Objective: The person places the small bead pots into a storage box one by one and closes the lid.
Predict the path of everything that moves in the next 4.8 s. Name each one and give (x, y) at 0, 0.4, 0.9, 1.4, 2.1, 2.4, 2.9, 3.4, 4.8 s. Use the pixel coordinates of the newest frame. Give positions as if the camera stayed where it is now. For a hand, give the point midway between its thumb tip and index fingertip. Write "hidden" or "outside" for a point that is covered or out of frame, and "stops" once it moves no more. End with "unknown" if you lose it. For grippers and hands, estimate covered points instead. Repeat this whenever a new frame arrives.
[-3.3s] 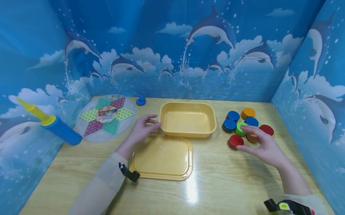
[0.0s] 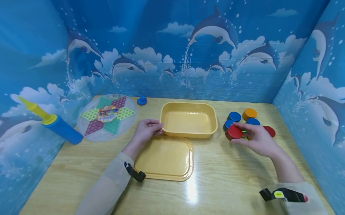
red bead pot: (234, 133) (230, 127) (222, 120) (213, 113) (202, 109) (195, 108) (186, 109) (179, 111) (170, 114)
right hand: (232, 132) (229, 127) (221, 119) (211, 112) (201, 108) (193, 107) (184, 109) (176, 111) (167, 116)

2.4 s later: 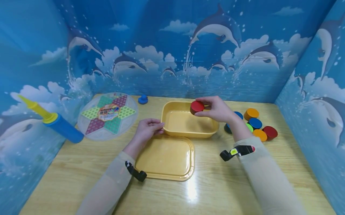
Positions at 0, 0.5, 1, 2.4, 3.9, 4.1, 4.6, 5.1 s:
red bead pot: (197, 108) (187, 109) (180, 111) (171, 114) stops
right hand: (195, 107) (185, 108) (178, 110) (168, 115) (182, 110) (187, 110) (198, 109) (217, 108)

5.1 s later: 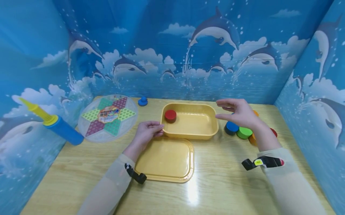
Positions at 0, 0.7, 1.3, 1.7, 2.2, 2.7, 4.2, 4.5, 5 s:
red bead pot: (274, 133) (274, 133) (274, 133) (274, 133) (274, 133) (270, 134) (257, 120) (246, 119) (230, 116)
right hand: (216, 109) (238, 118) (262, 123) (268, 129) (267, 133) (268, 132) (256, 118) (246, 116) (230, 113)

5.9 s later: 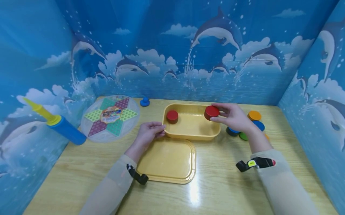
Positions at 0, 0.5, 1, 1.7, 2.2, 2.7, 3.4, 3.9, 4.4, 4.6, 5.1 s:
red bead pot: (211, 113) (204, 112) (196, 112) (186, 116) stops
right hand: (211, 111) (203, 111) (194, 110) (184, 116) (182, 117) (185, 116) (204, 111) (223, 112) (243, 118) (252, 122) (262, 131)

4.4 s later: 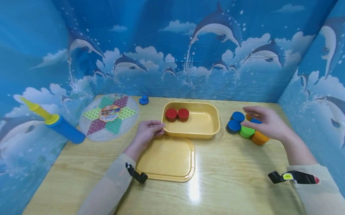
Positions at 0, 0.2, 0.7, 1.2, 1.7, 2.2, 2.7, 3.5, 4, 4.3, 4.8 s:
orange bead pot: (260, 139) (260, 139) (260, 139) (260, 139) (261, 137) (262, 136) (260, 129) (236, 115) (218, 111) (209, 110) (199, 111)
right hand: (242, 116) (252, 120) (262, 129) (261, 134) (259, 136) (261, 134) (259, 126) (236, 113) (217, 110) (208, 109) (198, 110)

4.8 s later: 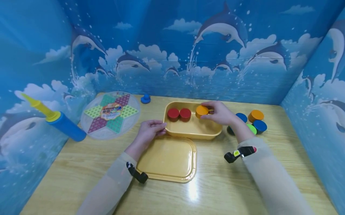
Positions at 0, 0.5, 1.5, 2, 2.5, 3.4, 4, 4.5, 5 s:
green bead pot: (251, 130) (251, 130) (251, 130) (251, 130) (251, 130) (251, 130) (252, 133) (249, 136) (251, 138)
right hand: (201, 111) (196, 114) (204, 110) (219, 110) (232, 114) (246, 126) (247, 130) (243, 134) (245, 135)

